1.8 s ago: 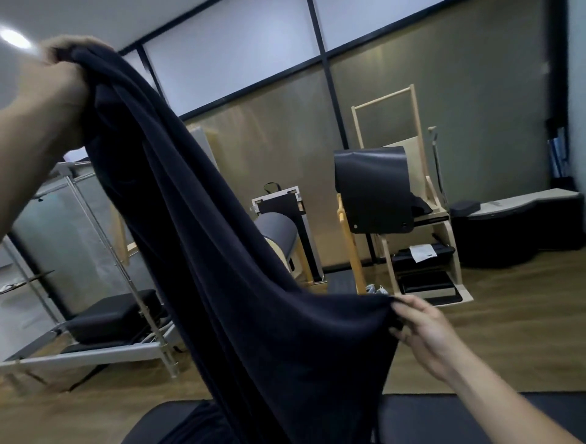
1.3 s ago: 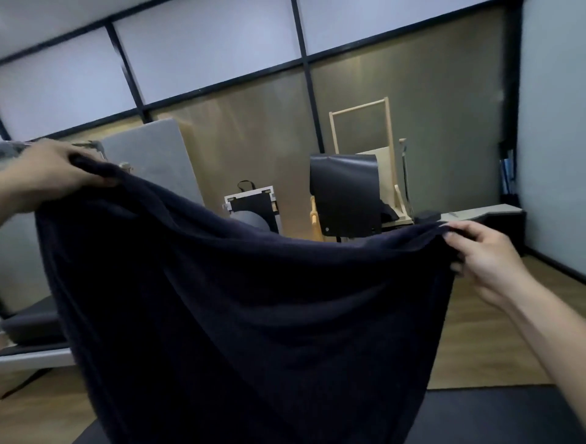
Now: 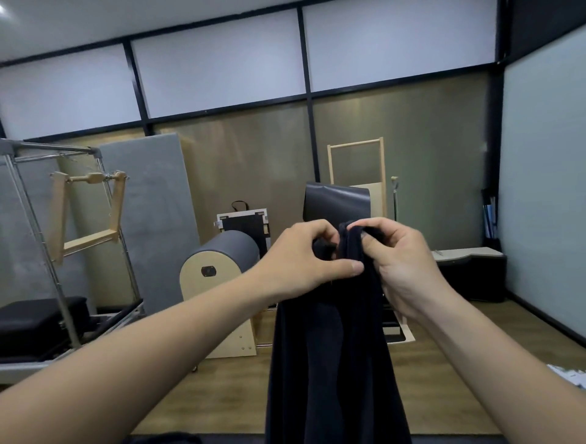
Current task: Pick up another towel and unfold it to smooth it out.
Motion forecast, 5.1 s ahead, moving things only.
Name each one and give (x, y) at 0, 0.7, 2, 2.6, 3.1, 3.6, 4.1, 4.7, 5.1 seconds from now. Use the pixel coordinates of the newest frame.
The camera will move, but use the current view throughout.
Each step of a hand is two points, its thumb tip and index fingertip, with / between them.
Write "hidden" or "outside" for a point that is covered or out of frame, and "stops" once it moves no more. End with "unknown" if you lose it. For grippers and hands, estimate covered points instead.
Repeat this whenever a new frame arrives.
dark navy towel: (334, 352) (338, 349) (333, 345) (341, 351) (316, 402) (309, 396) (310, 311) (309, 317) (305, 319)
left hand: (363, 266)/(341, 254) (336, 238)/(339, 233) (329, 238)/(340, 236) (339, 233)/(352, 232) (99, 260)/(85, 287) (148, 232)/(153, 247) (307, 183)/(277, 183) (302, 189)/(306, 187) (306, 188)/(295, 189)
right hand: (353, 233)/(344, 227) (354, 239)/(348, 232) (354, 234)/(343, 233) (338, 225)/(338, 221) (573, 189)/(562, 195) (460, 198)/(452, 199) (308, 168)/(298, 171) (300, 182)/(306, 185) (302, 202)/(303, 176)

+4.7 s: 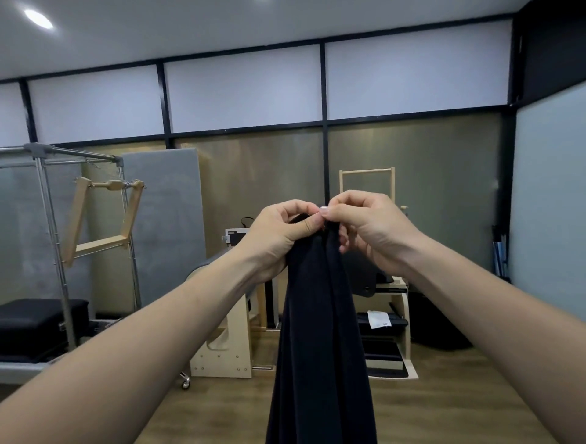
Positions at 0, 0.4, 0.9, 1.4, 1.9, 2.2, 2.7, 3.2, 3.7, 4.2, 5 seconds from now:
dark navy towel: (320, 343) (317, 345) (317, 352) (329, 351) (324, 346) (328, 355) (329, 345) (316, 350) (322, 330) (315, 345) (288, 348)
left hand: (321, 219)/(325, 216) (326, 219)/(315, 218) (332, 229)/(306, 235) (319, 247)/(315, 232) (313, 234)/(315, 223) (320, 237)/(329, 234) (324, 221)/(332, 217) (244, 203)/(250, 201) (233, 178)/(241, 176) (297, 159)/(307, 153) (245, 180)/(253, 180)
right hand: (321, 212)/(326, 216) (321, 230)/(324, 207) (320, 237)/(320, 233) (316, 246)/(321, 232) (320, 222)/(318, 194) (328, 230)/(331, 197) (338, 289)/(341, 287) (439, 332)/(425, 339) (487, 290)/(462, 301) (328, 334)/(325, 339) (361, 371)/(370, 403)

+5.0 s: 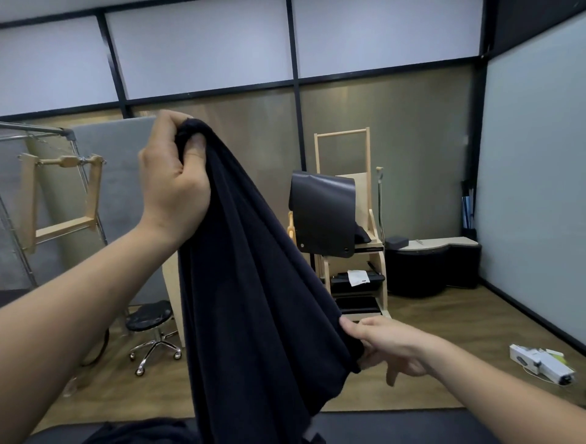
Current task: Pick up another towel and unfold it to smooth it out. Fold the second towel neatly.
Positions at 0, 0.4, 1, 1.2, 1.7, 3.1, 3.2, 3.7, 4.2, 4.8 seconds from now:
dark navy towel: (261, 307) (283, 316) (320, 236) (340, 177) (334, 150) outside outside outside outside outside
left hand: (195, 131)/(202, 129) (234, 144)/(240, 139) (151, 103)/(146, 93) (137, 29)/(137, 18) outside outside outside outside outside outside
right hand: (336, 322)/(347, 349) (381, 366)/(383, 370) (442, 80)/(429, 80) outside outside outside outside outside unknown

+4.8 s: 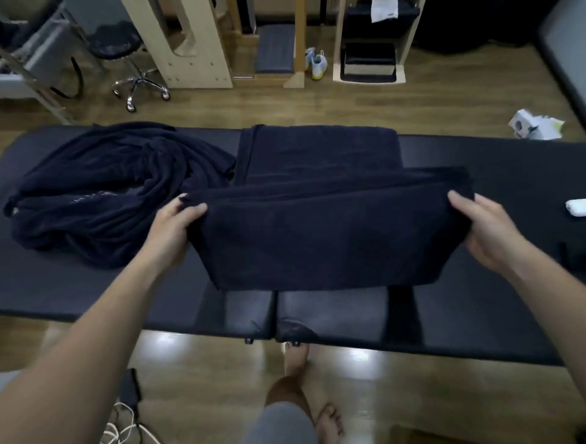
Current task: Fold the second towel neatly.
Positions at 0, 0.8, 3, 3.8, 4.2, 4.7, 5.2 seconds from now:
dark navy towel: (325, 215) (323, 211) (328, 239) (328, 217) (331, 227) (334, 263) (335, 260)
left hand: (208, 206)/(214, 199) (243, 249)/(251, 249) (206, 366)/(208, 350) (246, 246)/(249, 244) (240, 278)/(243, 279) (252, 302)/(244, 309) (244, 274)/(242, 261)
right hand: (443, 194)/(436, 192) (408, 260)/(406, 251) (468, 361)/(449, 343) (416, 269)/(412, 261) (428, 300)/(423, 287) (419, 319)/(421, 342) (420, 271)/(425, 277)

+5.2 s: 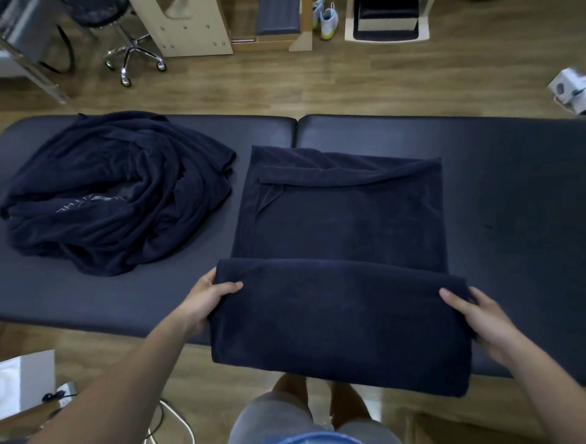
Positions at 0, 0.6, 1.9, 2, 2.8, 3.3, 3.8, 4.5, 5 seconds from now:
dark navy towel: (342, 275) (335, 273) (336, 264) (339, 267) (340, 313) (346, 252) (341, 239) (340, 263) (343, 258)
left hand: (243, 289)/(241, 273) (281, 177)/(273, 154) (240, 298)/(222, 290) (239, 308)/(223, 309) (224, 325)/(224, 289) (226, 248)/(231, 243) (247, 211)/(247, 210) (256, 321)/(240, 279) (220, 263)/(217, 245)
right hand: (438, 295)/(442, 291) (436, 331)/(444, 333) (430, 327)/(448, 340) (431, 328)/(451, 333) (468, 359)/(456, 338) (472, 253)/(468, 249) (427, 241)/(437, 234) (436, 257)/(442, 268) (445, 259)/(450, 267)

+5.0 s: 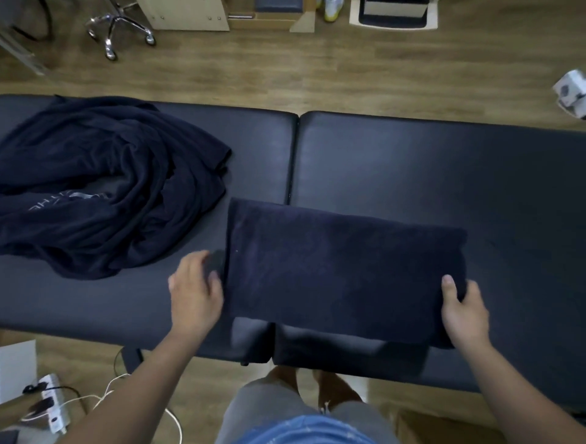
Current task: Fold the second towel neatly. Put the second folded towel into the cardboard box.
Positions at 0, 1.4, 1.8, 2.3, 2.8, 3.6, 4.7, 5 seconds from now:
dark navy towel: (343, 273) (343, 271) (340, 284) (374, 386) outside outside outside outside
left hand: (213, 274)/(210, 254) (200, 260)/(192, 249) (260, 252)/(244, 254) (317, 329)/(312, 316) outside outside outside outside
right hand: (449, 278)/(452, 284) (450, 272)/(464, 271) (429, 313)/(424, 319) outside outside outside outside outside

